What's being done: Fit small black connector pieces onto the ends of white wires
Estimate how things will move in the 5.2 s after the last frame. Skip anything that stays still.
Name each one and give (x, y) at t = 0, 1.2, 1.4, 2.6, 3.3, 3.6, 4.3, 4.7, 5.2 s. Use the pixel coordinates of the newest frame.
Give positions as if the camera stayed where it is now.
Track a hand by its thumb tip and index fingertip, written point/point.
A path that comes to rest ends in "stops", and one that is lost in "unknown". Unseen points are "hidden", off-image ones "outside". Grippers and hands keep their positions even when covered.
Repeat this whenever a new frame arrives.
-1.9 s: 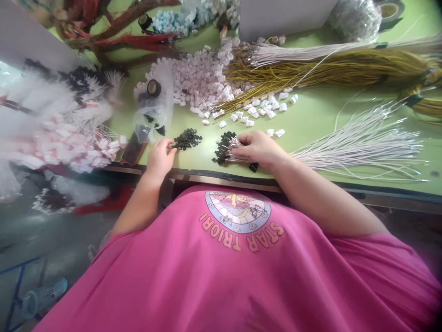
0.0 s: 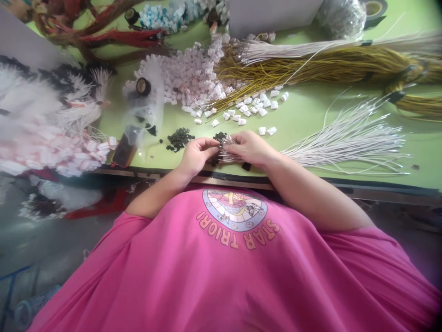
small black connector: hidden hidden (192, 138) (221, 146) (224, 149) (219, 151) hidden hidden hidden
small black connector: hidden hidden hidden hidden hidden hidden (191, 143) (220, 145) (221, 147)
left hand: (220, 149)/(218, 146) (219, 154)/(219, 151) (190, 145)/(191, 137) (219, 150)/(220, 145) (224, 152)/(225, 150) (217, 153)/(220, 150) (189, 150)/(190, 143) (220, 150)/(219, 143) (223, 151)/(220, 147)

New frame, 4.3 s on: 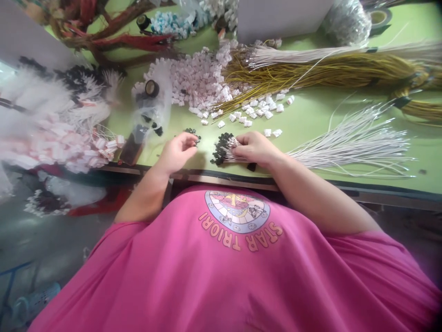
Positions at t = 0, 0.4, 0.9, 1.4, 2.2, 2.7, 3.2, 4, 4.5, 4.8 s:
small black connector: (197, 143) (226, 146) (227, 147) hidden hidden hidden hidden hidden hidden hidden
small black connector: hidden hidden hidden hidden (209, 145) (225, 145) (225, 145) (225, 145) (225, 145) (228, 149)
left hand: (195, 149)/(196, 143) (226, 151)/(225, 144) (229, 151)/(226, 148) (205, 149)/(207, 143) (205, 144)/(209, 142) (223, 148)/(225, 145) (223, 147)/(226, 146) (224, 146)/(226, 146) (224, 146)/(227, 145) (227, 149)/(230, 150)

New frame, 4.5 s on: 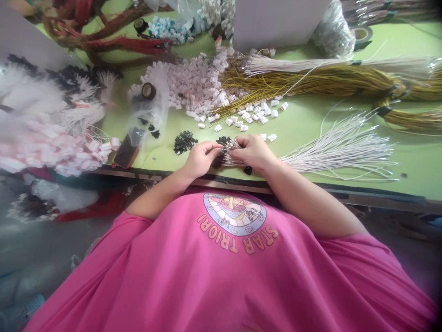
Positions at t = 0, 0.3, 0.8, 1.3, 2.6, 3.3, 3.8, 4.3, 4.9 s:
small black connector: hidden hidden hidden (183, 131) (228, 152) (229, 154) (231, 156) (226, 158) hidden
left hand: (221, 149)/(224, 149) (224, 153)/(227, 154) (180, 135)/(182, 131) (184, 135)/(186, 132) (228, 156)/(227, 152) (228, 156)/(231, 155) (229, 157)/(232, 157) (225, 160)/(230, 159) (180, 140)/(180, 140)

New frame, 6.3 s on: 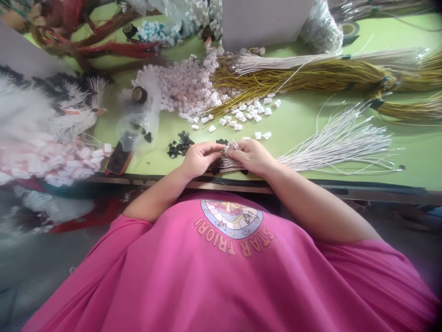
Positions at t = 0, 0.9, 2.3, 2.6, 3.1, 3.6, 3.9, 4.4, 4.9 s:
small black connector: hidden hidden hidden hidden hidden hidden (172, 144) (217, 149) (228, 148)
left hand: (224, 155)/(225, 148) (224, 158)/(225, 155) (226, 156)/(223, 152) (226, 156)/(225, 154) (228, 157)/(226, 156) (183, 144)/(185, 139) (172, 147)/(171, 144) (215, 149)/(216, 147) (226, 152)/(226, 148)

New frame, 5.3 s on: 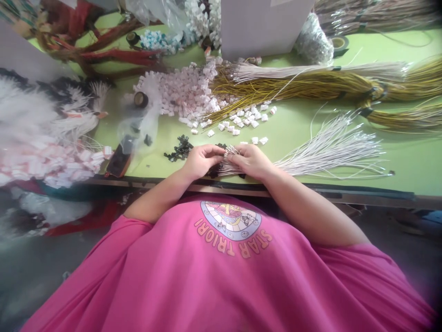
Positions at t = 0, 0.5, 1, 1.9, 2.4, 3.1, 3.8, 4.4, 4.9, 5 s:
small black connector: hidden hidden hidden (169, 154) (221, 156) (223, 157) (223, 157) (225, 160) hidden hidden
left hand: (225, 159)/(224, 154) (226, 160)/(222, 156) (226, 161)/(226, 158) (165, 154)/(167, 155) (223, 160)/(223, 155) (225, 160)/(222, 156) (224, 160)/(223, 156) (226, 162)/(226, 160) (179, 140)/(183, 135) (177, 140)/(181, 136)

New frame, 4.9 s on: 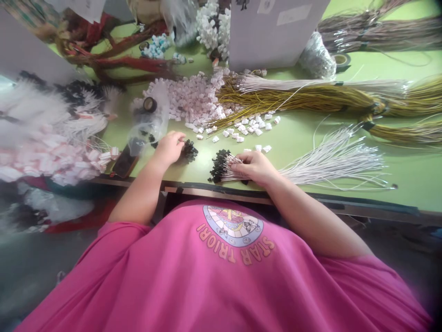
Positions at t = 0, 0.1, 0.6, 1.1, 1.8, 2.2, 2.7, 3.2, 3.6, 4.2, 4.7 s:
small black connector: hidden (185, 142) (220, 160) (227, 163) (227, 162) (229, 166) hidden hidden hidden hidden hidden
small black connector: hidden hidden hidden hidden hidden hidden (187, 142) (205, 150) (226, 164) (226, 165) (229, 167)
left hand: (184, 144)/(188, 139) (182, 144)/(186, 141) (217, 162)/(219, 158) (227, 166)/(228, 162) (228, 166)/(229, 162) (229, 168)/(232, 167) (187, 143)/(186, 141) (205, 152)/(203, 148) (228, 169)/(226, 163) stops

